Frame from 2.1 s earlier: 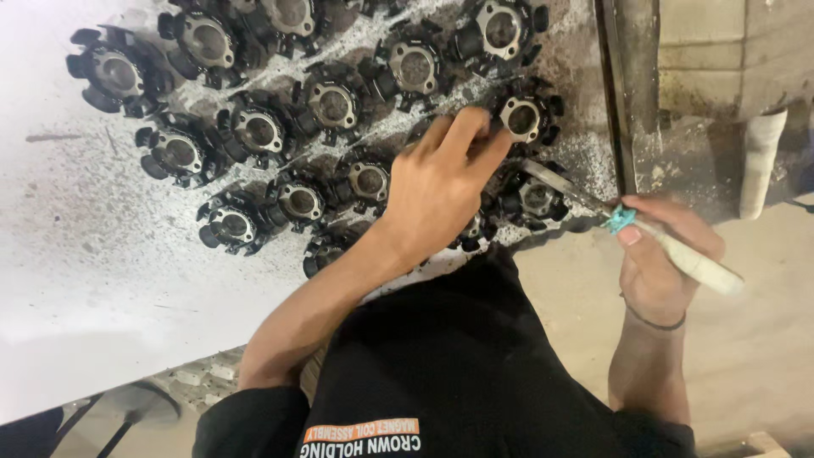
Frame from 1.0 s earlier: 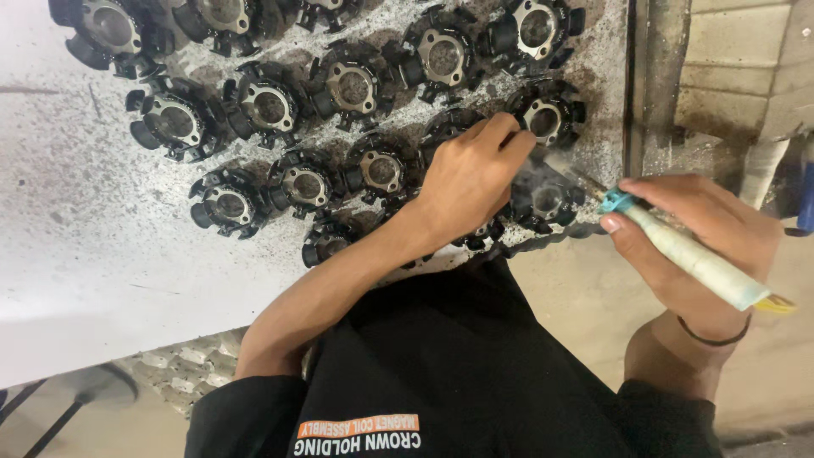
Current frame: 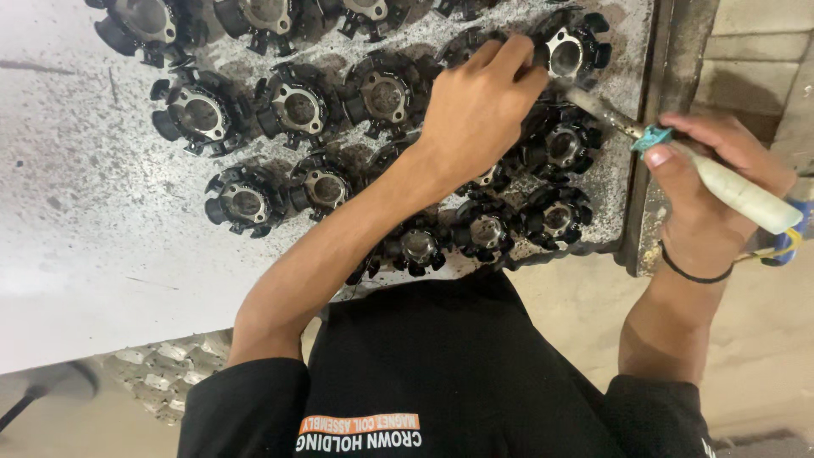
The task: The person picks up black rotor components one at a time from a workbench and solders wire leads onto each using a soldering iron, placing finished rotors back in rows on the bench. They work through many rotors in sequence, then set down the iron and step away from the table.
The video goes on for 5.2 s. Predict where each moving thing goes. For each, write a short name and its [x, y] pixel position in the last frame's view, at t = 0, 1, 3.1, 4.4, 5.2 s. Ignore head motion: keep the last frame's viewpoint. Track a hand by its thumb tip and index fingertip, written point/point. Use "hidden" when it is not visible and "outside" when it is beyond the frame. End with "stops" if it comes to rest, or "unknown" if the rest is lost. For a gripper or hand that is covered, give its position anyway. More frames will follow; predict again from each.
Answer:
soldering iron with white handle and teal collar: [664, 148] [779, 33] outside outside outside
thin silver solder wire: hidden hidden [509, 198] [551, 164] [563, 163]
left hand: [510, 92]/[526, 84] outside outside outside outside
right hand: [648, 148]/[669, 128] [773, 48]/outside outside outside outside

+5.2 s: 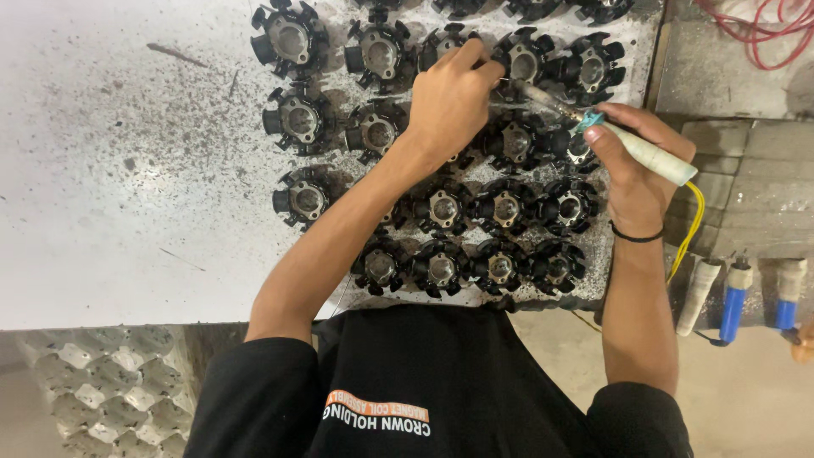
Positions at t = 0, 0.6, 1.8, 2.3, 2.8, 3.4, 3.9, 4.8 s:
soldering iron with white handle and teal collar: [598, 126] [647, 76] [617, 138] [577, 223] [560, 223] [582, 170] [577, 145] [555, 306]
thin silver solder wire: [348, 288] hidden hidden [383, 198] [380, 211] hidden hidden [346, 253]
left hand: [480, 86]/[495, 78] [488, 46]/[498, 36] [476, 89]/[486, 74] [466, 164]/[487, 146] [469, 185]/[484, 168] [460, 91]/[485, 60] [468, 112]/[482, 100] [448, 239]/[469, 221]
right hand: [594, 129]/[605, 108] [639, 77]/[645, 61] [607, 145]/[618, 127] [571, 225]/[582, 207] [549, 224]/[566, 206] [588, 177]/[605, 161] [573, 145]/[586, 130] [553, 311]/[563, 290]

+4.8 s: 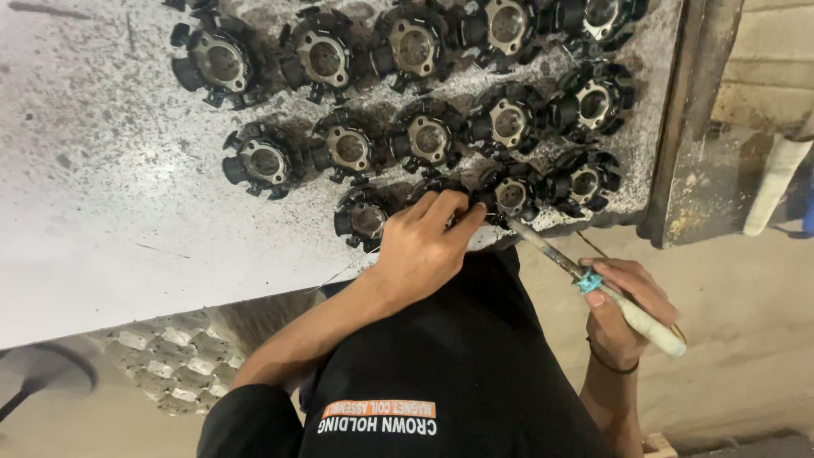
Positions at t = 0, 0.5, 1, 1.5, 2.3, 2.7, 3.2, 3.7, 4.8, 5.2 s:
soldering iron with white handle and teal collar: [595, 285] [580, 276] [608, 271] [504, 296] [479, 298] [502, 231] [474, 222] [474, 213] [441, 107] [471, 13]
thin silver solder wire: [346, 270] [340, 264] hidden hidden [259, 293] hidden hidden hidden hidden [189, 288]
left hand: [459, 229]/[481, 207] [465, 230]/[475, 214] [405, 227]/[421, 211] [359, 252]/[375, 229] [371, 257]/[381, 234] [299, 179]/[306, 141] [355, 185]/[360, 159] [314, 197]/[315, 166] [351, 93]/[350, 65] outside
right hand: [594, 292]/[604, 264] [568, 278]/[582, 258] [599, 274]/[607, 252] [494, 300]/[504, 277] [475, 305]/[490, 274] [504, 242]/[511, 208] [465, 225]/[481, 197] [465, 207]/[480, 171] [435, 113]/[442, 83] [473, 25]/outside

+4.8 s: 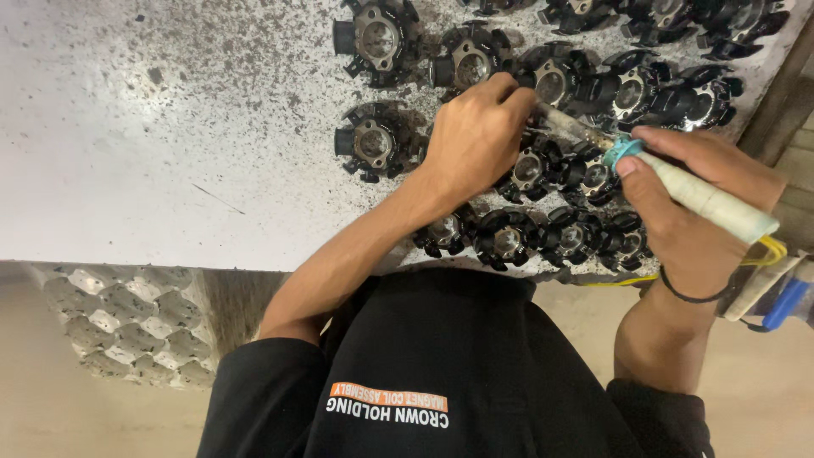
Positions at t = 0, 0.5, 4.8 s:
soldering iron with white handle and teal collar: [636, 160] [681, 102] [597, 54]
left hand: [516, 117]/[530, 97] outside [406, 22]/outside
right hand: [628, 163]/[646, 144] [684, 112]/[710, 83] [607, 48]/[616, 14]

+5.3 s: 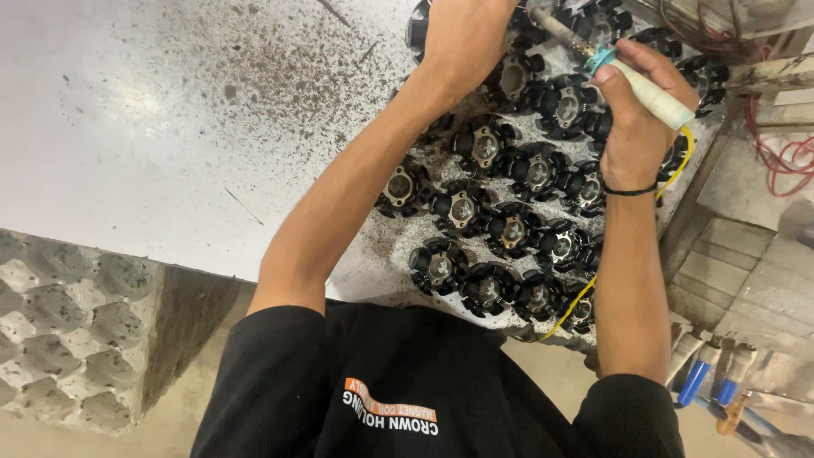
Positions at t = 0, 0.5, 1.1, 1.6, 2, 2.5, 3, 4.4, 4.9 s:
soldering iron with white handle and teal collar: [608, 65] [628, 51] [581, 138] [582, 133] [586, 120] [615, 138] [548, 219] [520, 295] [512, 288]
thin silver solder wire: hidden hidden hidden hidden hidden hidden [334, 232] [327, 259] [333, 264]
right hand: [606, 72]/[623, 47] [627, 59]/[646, 37] [585, 140]/[594, 122] [580, 134]/[591, 117] [587, 117]/[593, 99] [621, 137]/[618, 124] [549, 223]/[560, 204] [518, 298]/[530, 279] [509, 284]/[523, 270]

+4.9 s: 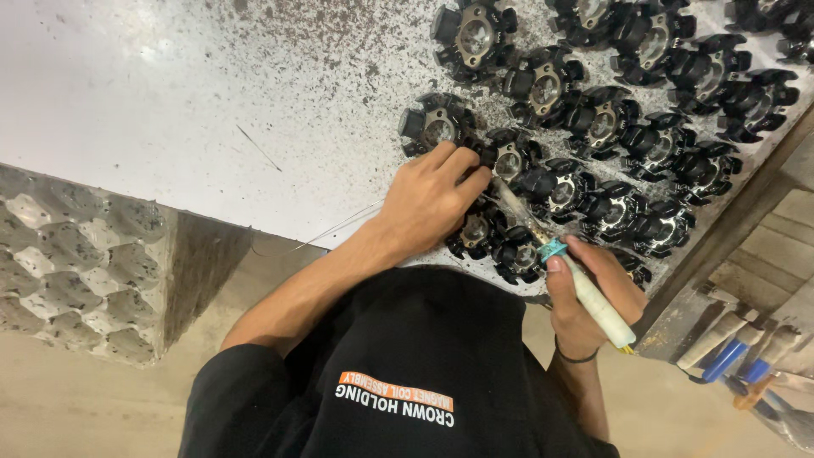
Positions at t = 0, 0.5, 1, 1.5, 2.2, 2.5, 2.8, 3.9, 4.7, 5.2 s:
soldering iron with white handle and teal collar: [558, 260] [574, 259] [524, 319] [521, 313] [558, 252] [513, 222] [501, 220] [558, 145] [537, 123] [568, 135]
thin silver solder wire: [354, 219] [348, 223] [336, 236] [349, 236] [321, 212] [310, 202] [303, 208] [257, 131] [313, 141] [267, 152]
left hand: [467, 194]/[483, 173] [457, 191]/[475, 175] [424, 245]/[449, 226] [436, 247]/[456, 233] [384, 145]/[403, 129] [389, 149]/[407, 132] [400, 158]/[404, 142] [382, 39]/[402, 16] [433, 89]/[436, 69] [381, 56]/[385, 48]
right hand: [556, 254]/[574, 240] [573, 260]/[586, 245] [522, 325]/[537, 306] [513, 310]/[532, 296] [564, 259]/[577, 238] [506, 227]/[526, 202] [494, 224]/[513, 201] [562, 157]/[583, 128] [539, 119]/[559, 105] [577, 133]/[591, 114]

